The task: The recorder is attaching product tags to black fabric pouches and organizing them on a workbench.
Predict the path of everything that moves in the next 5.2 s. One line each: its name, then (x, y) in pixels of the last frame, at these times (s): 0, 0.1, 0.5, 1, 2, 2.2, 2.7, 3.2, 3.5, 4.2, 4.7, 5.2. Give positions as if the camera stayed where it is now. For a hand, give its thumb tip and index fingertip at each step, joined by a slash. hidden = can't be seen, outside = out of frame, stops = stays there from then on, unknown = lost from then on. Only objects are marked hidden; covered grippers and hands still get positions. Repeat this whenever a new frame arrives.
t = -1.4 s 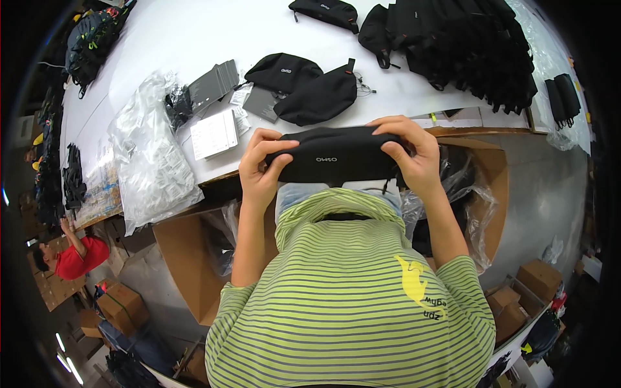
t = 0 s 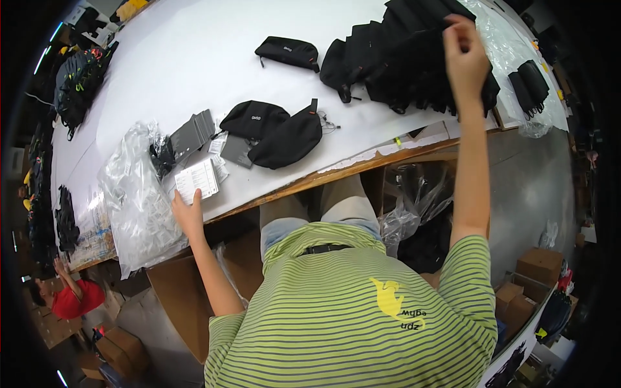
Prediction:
black zippered pouch: (289, 140) (289, 140) (289, 140) (289, 140) (289, 140) (289, 140) (289, 140) (289, 140) (289, 140) (277, 151) (264, 165) (260, 176)
gray hang tag with white leaflet: (196, 180) (196, 180) (190, 183) (213, 199) (279, 189) (294, 188) (301, 195) (309, 223) (330, 218) (325, 201) (313, 184) hidden
thin black tag string: hidden hidden (331, 126) (374, 126) (346, 136) (325, 166) (318, 179) (315, 202) (314, 197) (326, 195) (318, 185) (289, 208)
left hand: (200, 193)/(176, 193) (198, 190)/(173, 191) (195, 191)/(182, 185) (213, 200)/(210, 190) (286, 190)/(280, 178) (303, 189)/(297, 182) (308, 192)/(304, 183) (309, 200)/(312, 204) (305, 193)/(307, 194) (272, 170)/(275, 154) (297, 191)/(296, 182) (285, 211)/(283, 211)
right hand: (437, 35)/(437, 25) (380, 85)/(378, 81) (342, 130)/(344, 128) (394, 123)/(395, 120) (350, 135)/(351, 137) (330, 168)/(332, 172) (319, 185)/(322, 182) (321, 206)/(322, 198) (320, 202)/(322, 204) (329, 197)/(330, 199) (325, 188)/(327, 185) (297, 212)/(296, 206)

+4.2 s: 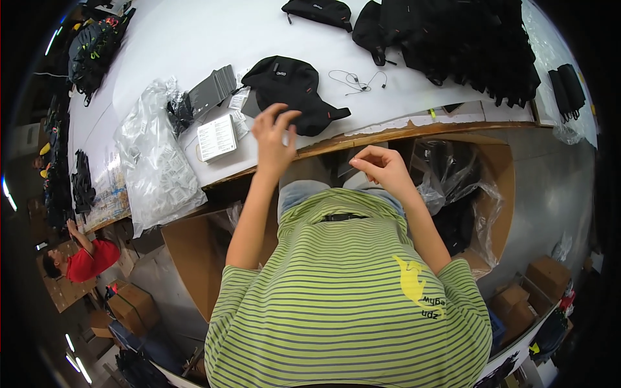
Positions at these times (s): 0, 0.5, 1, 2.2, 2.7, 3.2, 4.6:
black zippered pouch: (299, 110) (284, 124) (279, 135) (279, 133) (279, 133) (279, 133) (289, 135)
gray hang tag with white leaflet: (348, 167) (337, 147) hidden hidden (323, 148) (324, 148) (344, 189)
thin black tag string: (349, 161) (341, 149) (309, 171) (319, 162) (320, 160) (321, 160) (330, 177)
left hand: (293, 130)/(297, 113) (319, 154)/(318, 144) (304, 174)/(302, 174) (312, 169)/(311, 168) (315, 164)/(313, 165) (316, 165)/(314, 166) (324, 182)/(321, 181)
right hand: (353, 164)/(354, 165) (349, 153)/(352, 150) (317, 176)/(317, 170) (324, 162)/(326, 160) (328, 157)/(324, 157) (327, 158)/(325, 157) (307, 141)/(310, 144)

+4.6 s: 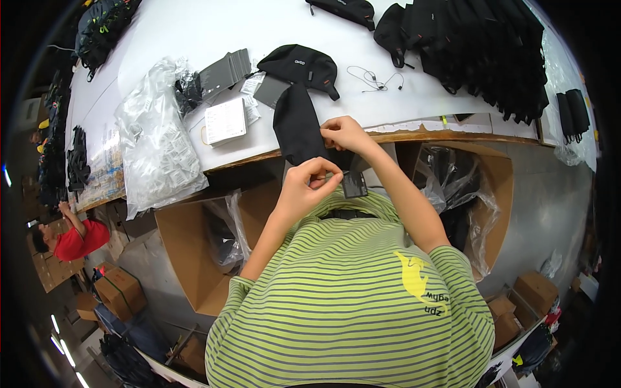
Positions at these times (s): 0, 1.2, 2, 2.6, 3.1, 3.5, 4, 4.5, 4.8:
black zippered pouch: (299, 126) (317, 160) (325, 188) (300, 187) (284, 169) (299, 174) (306, 147) (278, 114) (273, 119)
gray hang tag with white leaflet: (354, 183) hidden (383, 128) (351, 106) hidden hidden hidden hidden hidden
thin black tag string: (341, 171) hidden (356, 135) hidden hidden hidden hidden hidden hidden
left hand: (334, 175)/(331, 174) (310, 172)/(307, 164) (314, 201)/(306, 193) (298, 207)/(293, 204) (292, 185)/(288, 174) (288, 125)/(286, 124) (254, 79)/(249, 79) (263, 122)/(259, 102) (267, 119)/(270, 109)
right hand: (317, 133)/(319, 137) (360, 180)/(354, 136) (383, 142)/(382, 133) (353, 106)/(338, 110) (292, 157)/(310, 157) (320, 192)/(328, 177) (335, 165)/(340, 153) (309, 140)/(315, 129) (320, 127)/(316, 126)

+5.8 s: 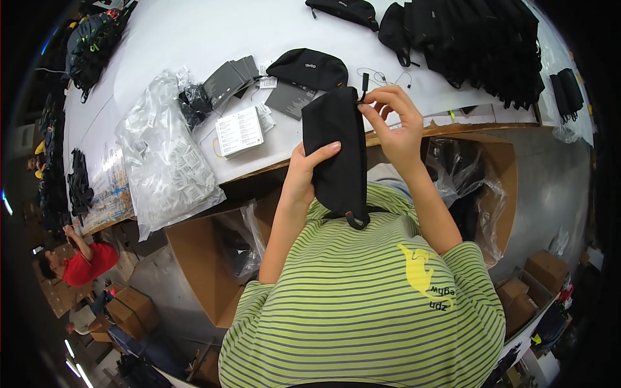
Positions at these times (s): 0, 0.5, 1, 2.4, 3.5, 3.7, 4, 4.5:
black zippered pouch: (336, 150) (292, 126) (338, 138) hidden hidden hidden hidden hidden
gray hang tag with white leaflet: hidden hidden (238, 130) (234, 131) (264, 144) (288, 146) (318, 148) (329, 142)
thin black tag string: hidden hidden (404, 79) (404, 79) (411, 47) (388, 56) (345, 127) (346, 132)
left hand: (336, 145)/(337, 136) (277, 121)/(285, 112) (303, 150)/(270, 121) (234, 144)/(212, 143) (281, 149)/(257, 135) (296, 146)/(286, 140) (323, 143)/(314, 145) (344, 144)/(339, 134)
right hand: (362, 108)/(366, 103) (349, 161)/(351, 146) (364, 149)/(355, 122) unknown

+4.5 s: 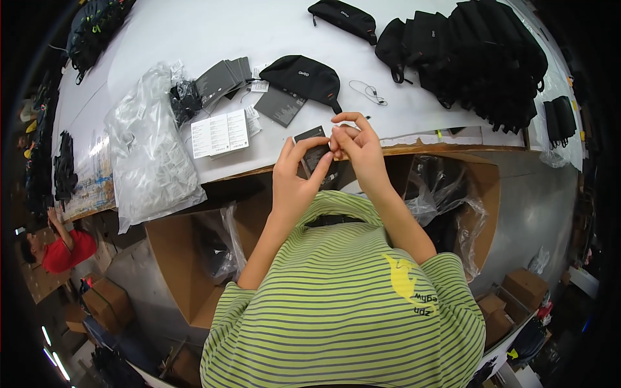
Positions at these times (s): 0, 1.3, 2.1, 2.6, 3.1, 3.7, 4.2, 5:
black zippered pouch: (302, 78) (302, 78) (302, 78) (302, 78) (302, 78) (302, 79) (323, 108) (325, 113)
gray hang tag with white leaflet: (314, 153) (309, 158) (318, 156) (319, 159) (329, 180) (353, 149) (355, 137) (338, 174)
thin black tag string: (332, 144) (324, 154) (336, 146) (339, 146) (330, 160) (361, 138) (329, 143) (327, 152)
left hand: (328, 156)/(325, 145) (318, 156)/(314, 151) (322, 159)/(316, 146) (315, 164)/(320, 151) (326, 160)/(329, 160) (339, 113)/(331, 116) (325, 143)/(326, 137) (320, 152)/(318, 150)
right hand: (335, 129)/(333, 122) (329, 157)/(332, 151) (335, 147)/(340, 144) (337, 151)/(340, 147) (337, 165)/(340, 160) (361, 148)/(360, 151) (338, 149)/(338, 144) (334, 158)/(334, 152)

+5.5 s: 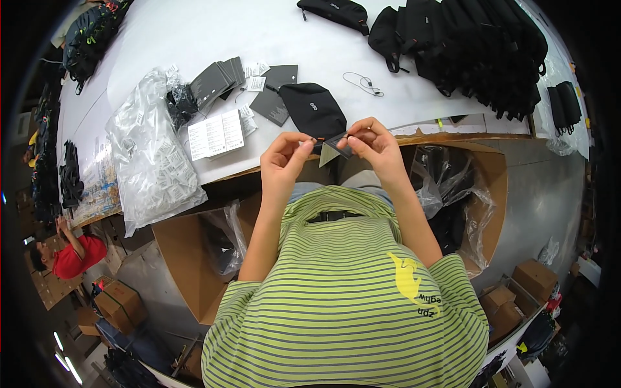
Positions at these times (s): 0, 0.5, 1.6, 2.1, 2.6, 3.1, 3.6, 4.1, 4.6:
black zippered pouch: (313, 111) (313, 111) (313, 111) (306, 115) (312, 128) (306, 147) (308, 160) (297, 144) (279, 155)
gray hang tag with white leaflet: (336, 148) (335, 162) (331, 168) (334, 172) (338, 175) (341, 179) (340, 185) (321, 173) (388, 118)
thin black tag string: (324, 142) (333, 150) (327, 148) hidden hidden hidden hidden (344, 154) (339, 131)
left hand: (306, 143)/(307, 142) (328, 157)/(324, 158) (323, 155)/(321, 157) (338, 184)/(335, 180) (313, 154)/(314, 137) (297, 162)/(304, 152) (299, 180)/(303, 169) (305, 175)/(291, 166) (274, 176)/(257, 172)
right hand: (349, 139)/(351, 135) (337, 143)/(339, 147) (329, 146)/(335, 149) (304, 138)/(319, 127) (342, 141)/(346, 134) (336, 158)/(340, 152) (337, 154)/(339, 148) (333, 176)/(337, 128) (391, 127)/(388, 122)

